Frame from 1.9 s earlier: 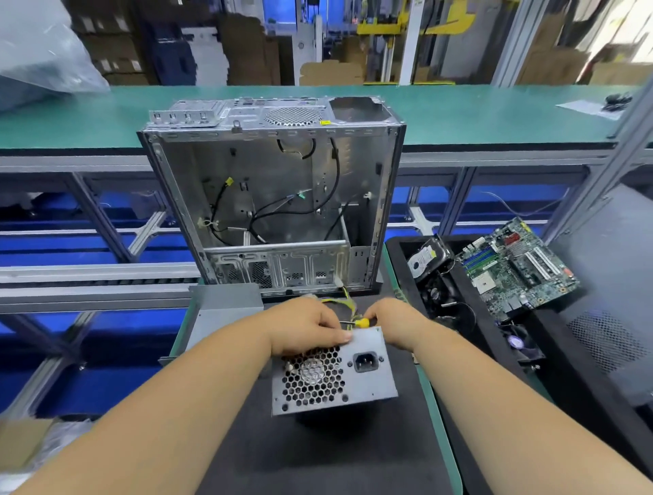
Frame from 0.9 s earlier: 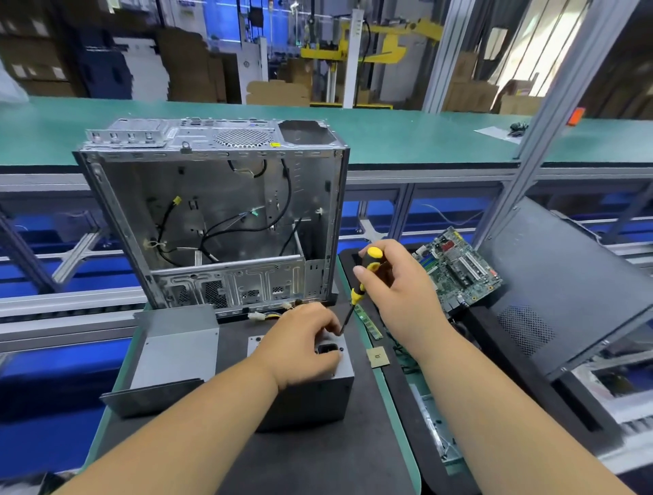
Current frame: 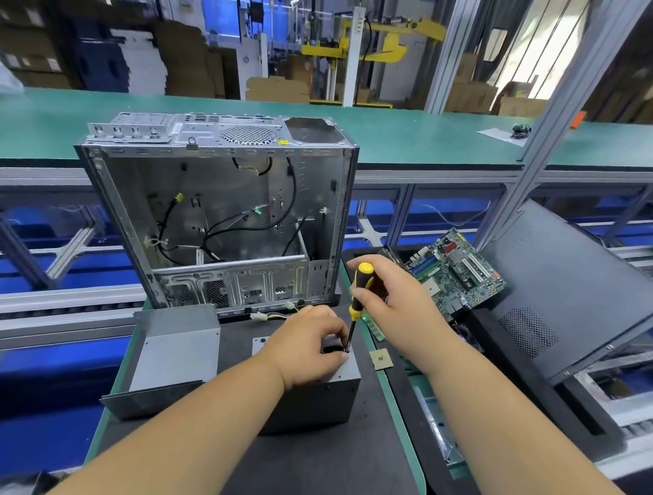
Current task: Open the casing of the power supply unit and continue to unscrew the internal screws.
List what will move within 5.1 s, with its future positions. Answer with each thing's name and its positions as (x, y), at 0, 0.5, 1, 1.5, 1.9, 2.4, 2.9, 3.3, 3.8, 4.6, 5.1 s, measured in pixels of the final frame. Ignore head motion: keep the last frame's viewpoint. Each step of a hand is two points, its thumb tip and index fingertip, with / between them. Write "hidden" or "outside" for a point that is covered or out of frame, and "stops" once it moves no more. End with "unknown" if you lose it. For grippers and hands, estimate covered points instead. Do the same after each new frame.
left hand: (348, 353)/(346, 345) (347, 354)/(347, 347) (346, 353)/(347, 346) (348, 353)/(348, 345) (344, 352)/(347, 344) (345, 352)/(346, 338) (344, 356)/(347, 335) (365, 388)/(351, 328) (345, 355)/(343, 353) (339, 350)/(344, 352) (343, 347)/(340, 346)
right hand: (354, 287)/(346, 268) (351, 275)/(343, 267) (351, 274)/(363, 270) (352, 270)/(355, 264) (366, 264)/(348, 270) (362, 263)/(361, 277) (345, 268)/(341, 287) (353, 269)/(357, 289) (361, 256)/(349, 276) (360, 258)/(356, 276) (364, 250)/(341, 284)

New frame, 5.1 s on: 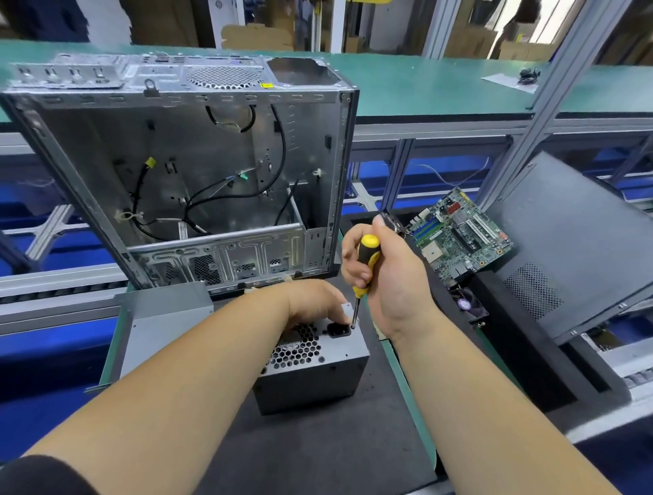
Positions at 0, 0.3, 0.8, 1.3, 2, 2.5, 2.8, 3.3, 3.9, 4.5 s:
right hand: (371, 216)/(345, 255) (372, 222)/(370, 245) (363, 216)/(349, 248) (369, 215)/(343, 245) (374, 214)/(352, 246) (358, 224)/(358, 247) (372, 217)/(342, 246) (353, 225)/(349, 247) (369, 218)/(371, 239) (368, 223)/(350, 237)

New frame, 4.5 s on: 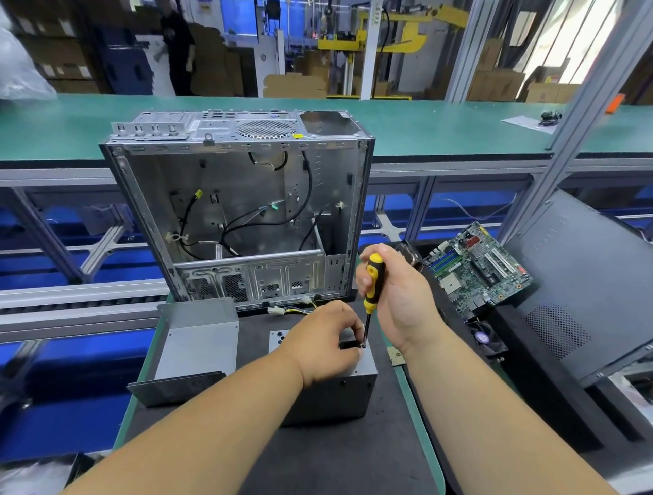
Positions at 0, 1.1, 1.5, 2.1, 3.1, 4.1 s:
right hand: (377, 249)/(361, 261) (379, 247)/(376, 267) (387, 244)/(370, 263) (374, 247)/(370, 261) (377, 249)/(352, 264) (382, 245)/(376, 263)

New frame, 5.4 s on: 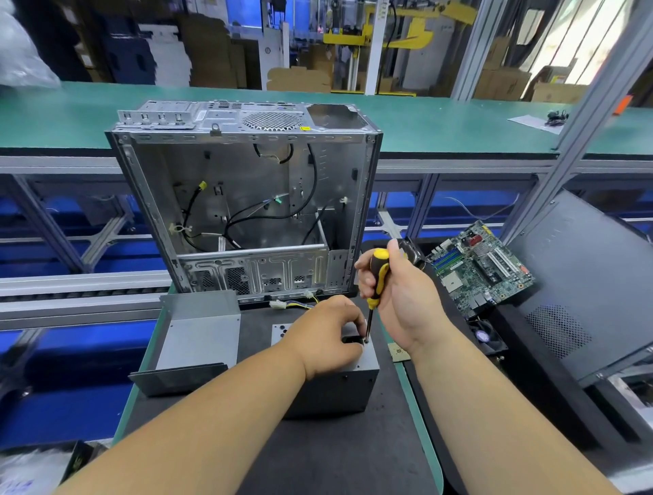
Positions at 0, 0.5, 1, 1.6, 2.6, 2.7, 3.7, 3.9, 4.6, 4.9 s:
yellow and black screwdriver: (374, 291) (374, 290) (381, 289) (376, 289) (390, 285) (392, 284) (551, 313) (561, 319) (440, 281) (390, 298)
left hand: (356, 344)/(363, 339) (357, 344)/(363, 339) (356, 346)/(364, 338) (373, 338)/(367, 335) (374, 332)/(368, 319) (375, 329)/(369, 318) (484, 371)/(483, 369) (494, 369)/(490, 370) (384, 326)/(391, 323) (351, 352)/(345, 330)
right hand: (390, 239)/(357, 267) (377, 245)/(367, 262) (396, 234)/(372, 260) (384, 241)/(359, 264) (385, 257)/(395, 276) (390, 255)/(398, 274) (577, 288)/(567, 309) (581, 294)/(573, 310) (449, 259)/(451, 281) (393, 273)/(402, 293)

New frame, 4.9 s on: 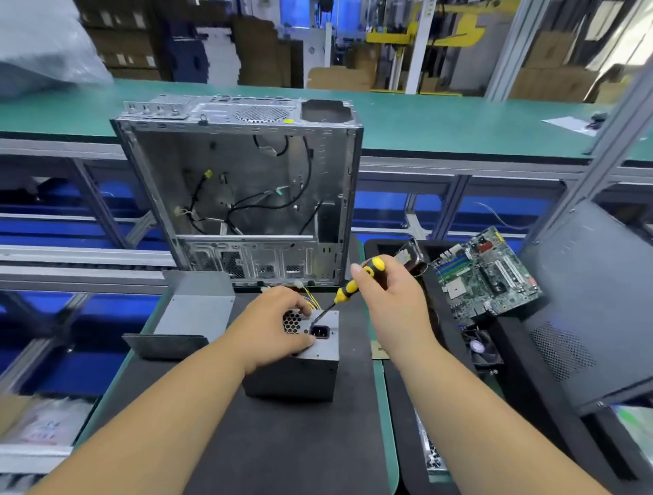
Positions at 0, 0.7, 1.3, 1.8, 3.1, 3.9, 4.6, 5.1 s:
grey metal power supply unit: (293, 355) (287, 354) (280, 355) (280, 355) (279, 357) (287, 358) stops
yellow and black screwdriver: (349, 289) (327, 289) (320, 292) (318, 290) (306, 286) stops
left hand: (314, 339)/(310, 317) (304, 335)/(303, 326) (292, 332)/(302, 328) (293, 331)/(302, 330) (309, 329)/(299, 328) (305, 333)/(300, 330) (294, 335)/(302, 330) (295, 332)/(304, 327)
right hand: (354, 265)/(363, 286) (331, 269)/(342, 286) (322, 269)/(337, 289) (322, 270)/(336, 290) (308, 273)/(311, 254) (302, 268)/(307, 252) (298, 258)/(297, 245) (294, 258)/(311, 250)

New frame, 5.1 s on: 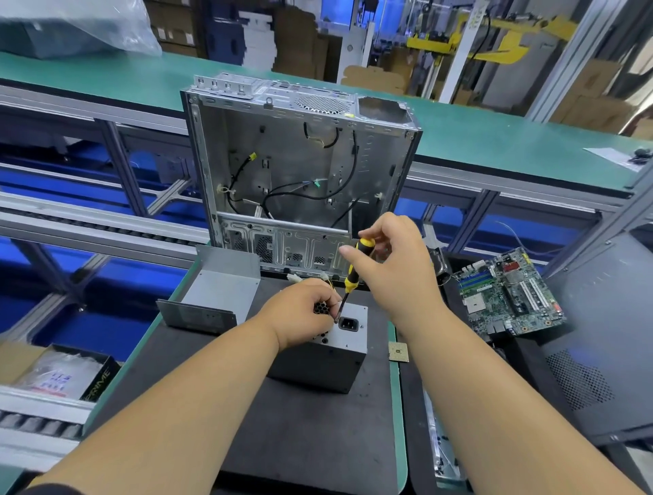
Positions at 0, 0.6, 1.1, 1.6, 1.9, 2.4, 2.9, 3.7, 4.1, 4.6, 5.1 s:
right hand: (343, 248)/(362, 243) (344, 244)/(353, 241) (338, 241)/(354, 243) (341, 243)/(360, 244) (355, 245)/(361, 240) (340, 243)/(361, 241) (336, 246)/(358, 242) (342, 246)/(350, 237) (357, 247)/(346, 236) (355, 248)/(349, 227) (342, 248)/(359, 240)

